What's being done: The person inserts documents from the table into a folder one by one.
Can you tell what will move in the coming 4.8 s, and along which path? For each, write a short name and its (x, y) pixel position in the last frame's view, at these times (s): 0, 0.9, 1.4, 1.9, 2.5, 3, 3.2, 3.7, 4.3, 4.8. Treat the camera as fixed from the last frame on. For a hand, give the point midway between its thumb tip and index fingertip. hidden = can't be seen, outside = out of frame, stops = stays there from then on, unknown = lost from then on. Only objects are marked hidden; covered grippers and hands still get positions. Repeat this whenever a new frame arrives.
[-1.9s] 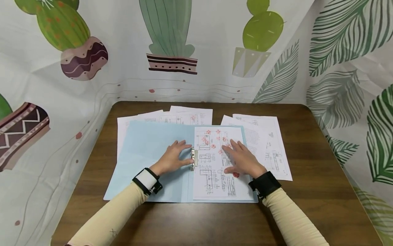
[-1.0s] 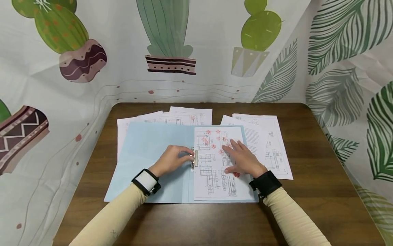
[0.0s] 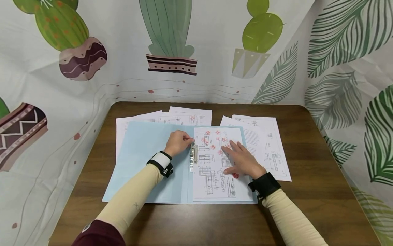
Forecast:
right hand: (220, 159) (220, 160) (220, 159) (220, 160) (222, 157) (261, 121) (266, 121) (268, 128) (267, 126) (274, 128)

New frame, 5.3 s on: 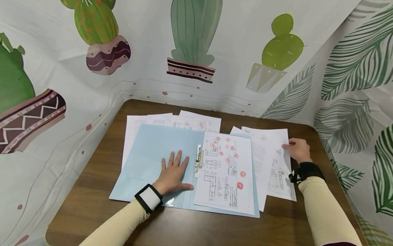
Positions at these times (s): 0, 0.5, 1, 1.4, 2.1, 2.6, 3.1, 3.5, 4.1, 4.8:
technical drawing sheet: (276, 162) (294, 148) (324, 124) (311, 129) (256, 158) (240, 168) (231, 170) (228, 170) stops
right hand: (283, 143) (308, 125) (359, 100) (344, 112) (275, 138) (255, 147) (247, 149) (245, 149) (243, 149) (246, 148)

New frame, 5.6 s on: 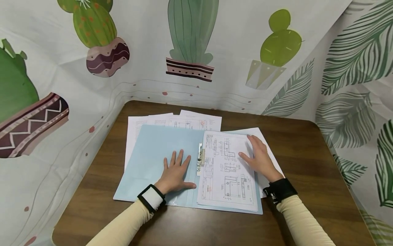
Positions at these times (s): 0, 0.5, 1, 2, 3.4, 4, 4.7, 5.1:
full-page text sheet: (134, 128) (134, 128) (134, 128) (134, 128) (140, 127) (138, 130) (138, 123) (144, 102)
left hand: (191, 171) (191, 171) (190, 163) (136, 115) (130, 121) (126, 106) (124, 80) (117, 61)
right hand: (241, 145) (231, 153) (231, 156) (234, 158) stops

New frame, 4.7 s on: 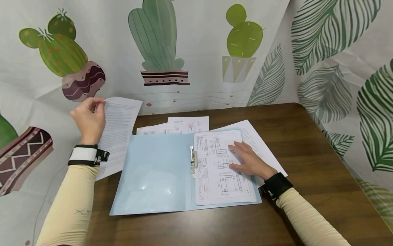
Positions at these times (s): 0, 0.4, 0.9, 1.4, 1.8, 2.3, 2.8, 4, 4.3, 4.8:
full-page text sheet: (117, 137) (114, 116) (134, 107) (172, 127) (188, 138) (195, 145) (210, 146) (223, 157) (221, 159) (220, 163)
left hand: (99, 99) (86, 83) (103, 73) (142, 87) (159, 101) (166, 110) (172, 119) (182, 162) (182, 163) unknown

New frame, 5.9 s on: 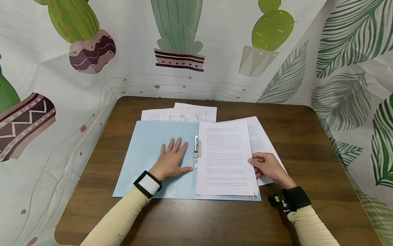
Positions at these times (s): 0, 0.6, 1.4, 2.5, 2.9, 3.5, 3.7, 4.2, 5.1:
partly filled text sheet: (260, 143) (260, 143) (260, 143) (260, 143) (260, 143) (257, 151) stops
right hand: (245, 159) (246, 156) (245, 157) (255, 136) (256, 129) (254, 132) (253, 132) (253, 133) (260, 129)

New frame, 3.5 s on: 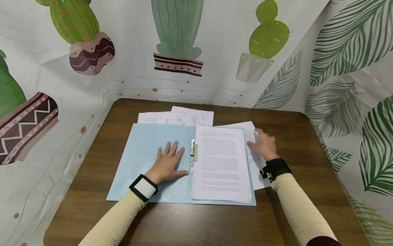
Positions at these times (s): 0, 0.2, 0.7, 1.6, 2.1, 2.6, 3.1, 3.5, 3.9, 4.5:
partly filled text sheet: (254, 156) (254, 156) (255, 156) (255, 155) (257, 154) (267, 143) (290, 128) (291, 117) (263, 135) (241, 155)
right hand: (250, 136) (249, 137) (249, 137) (255, 134) (259, 137) (283, 122) (316, 111) (317, 111) (286, 123) (256, 140)

